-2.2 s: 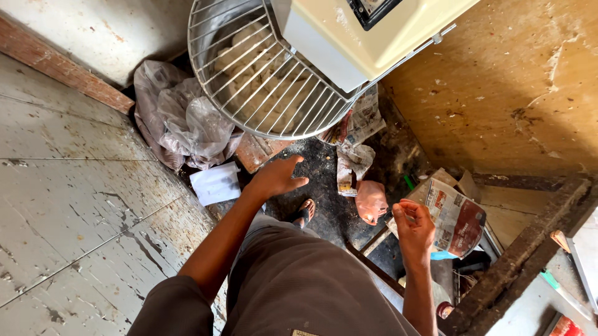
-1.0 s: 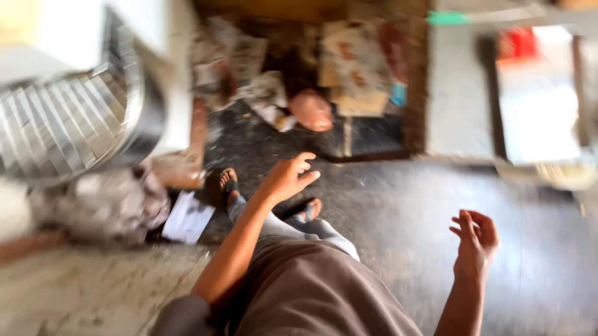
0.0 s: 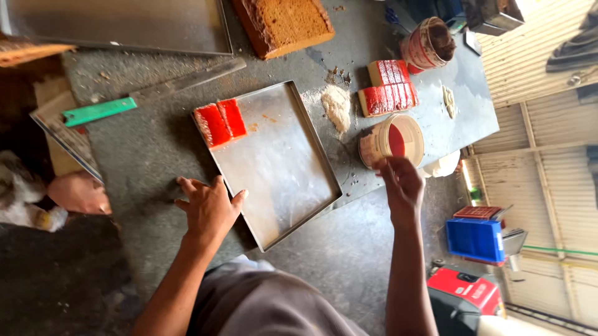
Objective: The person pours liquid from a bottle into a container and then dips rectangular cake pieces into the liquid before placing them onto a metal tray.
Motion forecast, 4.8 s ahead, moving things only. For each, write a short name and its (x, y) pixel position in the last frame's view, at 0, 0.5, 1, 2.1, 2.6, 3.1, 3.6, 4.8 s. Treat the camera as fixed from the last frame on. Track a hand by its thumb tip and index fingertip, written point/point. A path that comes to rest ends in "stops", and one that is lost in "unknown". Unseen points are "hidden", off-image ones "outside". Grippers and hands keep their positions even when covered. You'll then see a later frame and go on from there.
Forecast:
red-topped rectangular cake piece: (379, 74) (374, 73) (371, 72) (379, 151) (378, 155) (380, 152) (377, 155) (414, 149)
left hand: (244, 193)/(217, 182) (238, 180)/(213, 182) (212, 181)/(190, 185) (302, 183)/(279, 162) (298, 192)/(281, 164) stops
right hand: (381, 165)/(379, 162) (363, 64)/(369, 55) (365, 85)/(368, 68) (371, 160)/(373, 150) (376, 165)/(373, 150) (374, 162)/(374, 145) (379, 163)/(374, 153) (421, 134)/(410, 130)

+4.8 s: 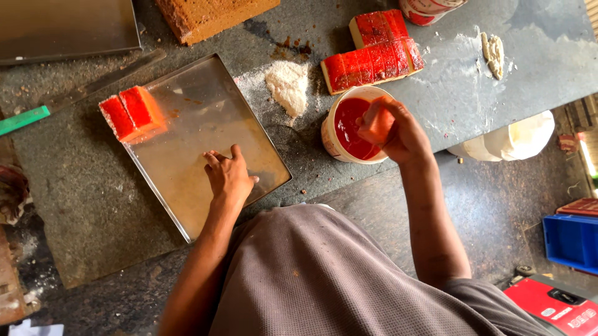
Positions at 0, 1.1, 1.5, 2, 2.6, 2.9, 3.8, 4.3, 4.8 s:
red-topped rectangular cake piece: (376, 122) (391, 122) (310, 59) (294, 61) (273, 65) (183, 97) (163, 88) stops
red-topped rectangular cake piece: (365, 30) (365, 30) (365, 30) (365, 30) (365, 30) (365, 30) (376, 20) (375, 12) (369, 115)
left hand: (256, 178)/(231, 149) (259, 177)/(236, 151) (259, 177)/(238, 153) (263, 177)/(242, 154) (274, 172)/(248, 153) (275, 171)/(246, 154) (269, 161)/(246, 144) (269, 157)/(245, 140) (264, 160)/(240, 142)
right hand: (387, 102)/(377, 99) (398, 115)/(400, 95) (312, 70)/(307, 26) (295, 79)/(283, 40) (275, 73)/(254, 51) (190, 107)/(174, 66) (367, 28)/(376, 4) (374, 33)/(385, 16) (360, 131)/(366, 114)

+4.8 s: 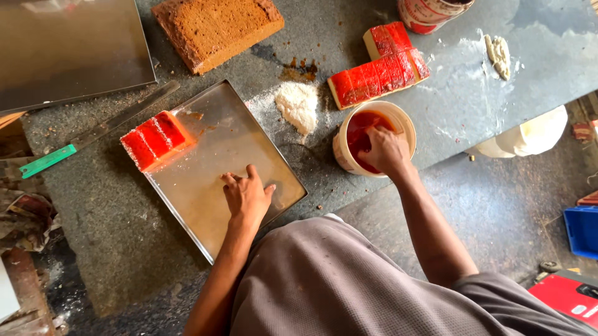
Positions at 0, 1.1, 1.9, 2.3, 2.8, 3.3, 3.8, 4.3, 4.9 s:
red-topped rectangular cake piece: (370, 137) (363, 143) (362, 144) (361, 144) (402, 133) (421, 127) (397, 133) (309, 77) (303, 75)
right hand: (362, 153)/(368, 135) (358, 155)/(365, 145) (360, 152)/(363, 141) (360, 155)/(360, 137) (411, 132)/(410, 112) (412, 138)/(420, 103) (394, 139)/(395, 108) (317, 82)/(302, 52) (311, 88)/(299, 50)

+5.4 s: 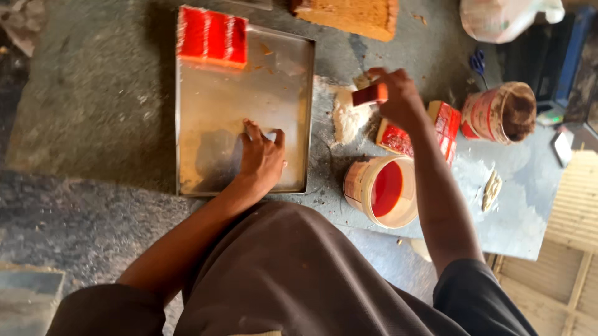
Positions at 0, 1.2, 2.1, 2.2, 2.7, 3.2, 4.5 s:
red-topped rectangular cake piece: (370, 95) (258, 34) stops
red-topped rectangular cake piece: (441, 118) (441, 118) (437, 108) (446, 104) (390, 186) (379, 181) (378, 181)
right hand: (378, 101)/(366, 72) (269, 69)/(296, 24) (425, 119)/(441, 104) (430, 119)/(448, 103) (378, 194)/(389, 180) (368, 190)/(376, 182) (365, 189)/(376, 180)

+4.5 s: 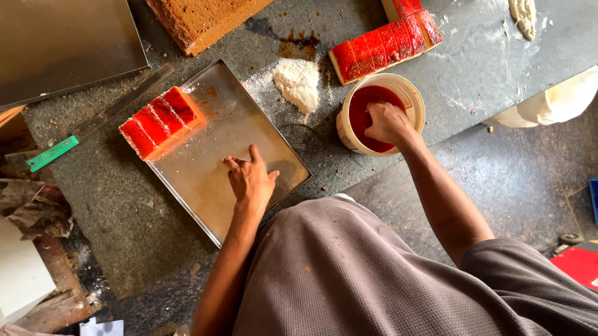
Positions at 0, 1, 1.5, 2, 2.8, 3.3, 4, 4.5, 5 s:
red-topped rectangular cake piece: (368, 119) (379, 120) (404, 103) (399, 110) (441, 83) (434, 88) (397, 113) (397, 117) (399, 119)
right hand: (368, 132)/(372, 117) (376, 129)/(382, 112) (413, 108)/(412, 86) (400, 109)/(401, 83) (422, 101)/(442, 54) (419, 105)/(435, 56) (397, 111)/(404, 79) (396, 117)/(411, 80) (401, 118)/(414, 87)

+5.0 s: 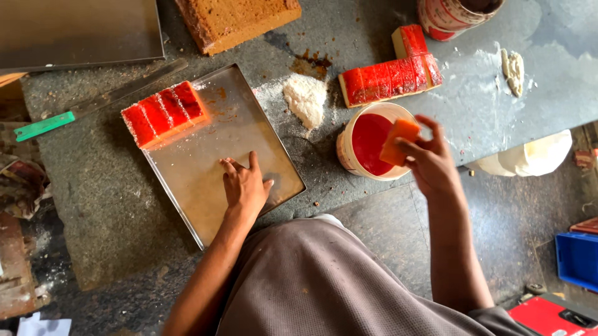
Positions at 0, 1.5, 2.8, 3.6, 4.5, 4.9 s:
red-topped rectangular cake piece: (400, 142) (418, 121) (305, 65) (239, 102) (202, 97) (202, 97)
red-topped rectangular cake piece: (411, 41) (411, 41) (411, 41) (411, 41) (411, 41) (395, 36)
right hand: (401, 141)/(415, 115) (418, 123)/(429, 96) (320, 70)/(301, 25) (242, 104)/(241, 60) (300, 57)/(299, 45) (382, 44)/(394, 16)

